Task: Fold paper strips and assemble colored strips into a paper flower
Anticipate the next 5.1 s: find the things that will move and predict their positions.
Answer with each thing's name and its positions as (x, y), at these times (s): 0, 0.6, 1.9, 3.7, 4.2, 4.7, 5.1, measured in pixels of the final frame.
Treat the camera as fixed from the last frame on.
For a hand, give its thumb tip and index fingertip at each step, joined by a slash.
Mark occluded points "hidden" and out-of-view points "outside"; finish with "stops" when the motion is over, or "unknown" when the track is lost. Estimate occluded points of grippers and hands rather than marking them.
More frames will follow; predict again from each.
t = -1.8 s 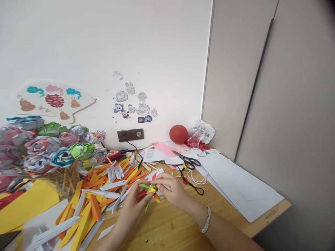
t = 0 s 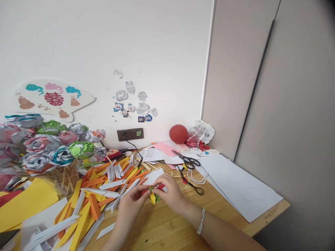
multicolored paper flower: (154, 195) (154, 205) (153, 213) (153, 211) (150, 205) (149, 201) (147, 198)
left hand: (151, 189)/(150, 188) (154, 195)/(152, 198) (156, 195)/(150, 201) (154, 193)/(149, 198) (150, 189)/(146, 195) (149, 186)/(145, 192) (147, 184)/(144, 188)
right hand: (153, 190)/(154, 188) (151, 197)/(155, 193) (153, 203)/(154, 206) (156, 200)/(149, 205) (160, 201)/(148, 200) (154, 198)/(148, 195) (152, 203)/(147, 190)

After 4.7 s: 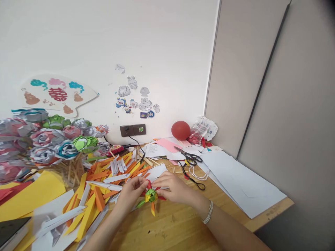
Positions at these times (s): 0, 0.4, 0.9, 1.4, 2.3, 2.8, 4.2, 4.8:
multicolored paper flower: (151, 195) (149, 192) (149, 196) (151, 183) (151, 174) (152, 186) stops
left hand: (151, 181)/(148, 186) (149, 179)/(146, 183) (150, 180)/(149, 185) (145, 177)/(143, 179) (142, 180)/(139, 182) (134, 174)/(133, 174) (152, 186)/(152, 179) (150, 186)/(150, 182)
right hand: (156, 192)/(150, 189) (154, 197)/(150, 184) (153, 201)/(151, 179) (158, 177)/(159, 179) (155, 183)/(157, 180) (159, 180)/(155, 177) (155, 184)/(152, 183) (156, 183)/(152, 182)

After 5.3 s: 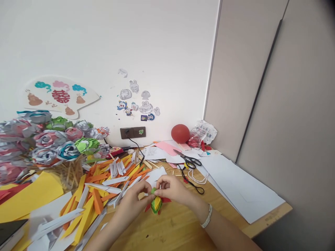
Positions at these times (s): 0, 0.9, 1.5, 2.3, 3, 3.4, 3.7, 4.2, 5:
multicolored paper flower: (157, 203) (156, 206) (157, 211) (154, 211) (153, 208) (156, 203) (154, 203) (155, 206) (150, 206)
left hand: (155, 195)/(152, 197) (153, 199)/(150, 199) (150, 205)/(149, 204) (156, 196)/(150, 201) (149, 202)/(150, 205) (153, 199)/(153, 206) (151, 193)/(151, 201) (151, 199)/(150, 207) (154, 191)/(151, 197)
right hand: (154, 194)/(156, 192) (156, 196)/(155, 196) (157, 200)/(157, 201) (154, 202)/(149, 200) (155, 197)/(150, 198) (155, 195)/(153, 193) (155, 195)/(153, 194) (156, 196)/(153, 197) (153, 198)/(149, 197)

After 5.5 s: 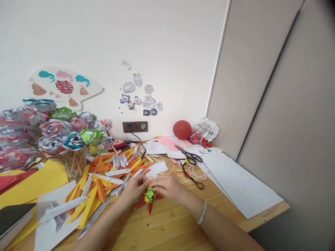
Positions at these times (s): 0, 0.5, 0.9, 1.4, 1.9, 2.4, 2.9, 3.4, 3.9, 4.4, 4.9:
multicolored paper flower: (150, 195) (148, 194) (149, 196) (148, 195) (148, 195) (147, 194) (148, 192) (148, 191) (148, 193) (149, 187) (148, 190)
left hand: (152, 180)/(147, 186) (151, 178)/(145, 185) (151, 179)/(146, 186) (150, 178)/(146, 186) (150, 178)/(145, 185) (149, 177)/(145, 184) (149, 175)/(145, 183) (149, 175)/(145, 182) (150, 175)/(146, 183) (149, 174)/(146, 181) (150, 174)/(148, 180)
right hand: (152, 190)/(148, 190) (152, 192)/(148, 194) (151, 193)/(147, 194) (150, 193)/(148, 195) (149, 193)/(148, 194) (149, 193)/(146, 195) (152, 188)/(147, 192) (153, 187)/(146, 189) (152, 189)/(146, 190) (155, 181)/(150, 174) (151, 190)/(150, 174)

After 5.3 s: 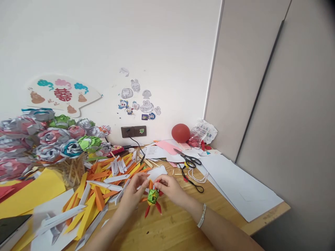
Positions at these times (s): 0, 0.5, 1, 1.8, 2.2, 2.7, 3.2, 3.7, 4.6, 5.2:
multicolored paper flower: (152, 197) (156, 195) (146, 186) (154, 188) (152, 185) (151, 182) (156, 192) (153, 195) (156, 204) (156, 204)
left hand: (148, 180)/(148, 178) (157, 196)/(161, 193) (152, 182)/(152, 181) (149, 183)/(151, 177) (148, 180)/(147, 180) (149, 182)/(148, 182) (149, 184)/(152, 181) (154, 186)/(152, 187) (157, 193)/(153, 196) (157, 195)/(155, 195)
right hand: (154, 184)/(153, 186) (157, 181)/(157, 185) (154, 188)/(156, 183) (159, 181)/(155, 179) (161, 177)/(157, 172) (160, 176)/(160, 174) (157, 182)/(155, 179) (155, 187)/(156, 184) (154, 197)/(157, 193) (155, 197)/(159, 195)

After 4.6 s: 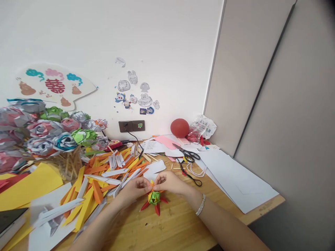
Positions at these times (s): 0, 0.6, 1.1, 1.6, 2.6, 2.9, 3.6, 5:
left hand: (155, 187)/(151, 189) (155, 188)/(153, 189) (152, 191)/(151, 194) (153, 185)/(154, 185) (153, 184)/(146, 190) (152, 184)/(146, 190) (153, 181)/(145, 188) (146, 177)/(142, 187)
right hand: (152, 190)/(155, 187) (153, 190)/(157, 188) (154, 191)/(154, 192) (154, 193)/(154, 193) (151, 192)/(151, 195) (151, 190)/(150, 193) (154, 190)/(150, 194) (144, 201)/(146, 192)

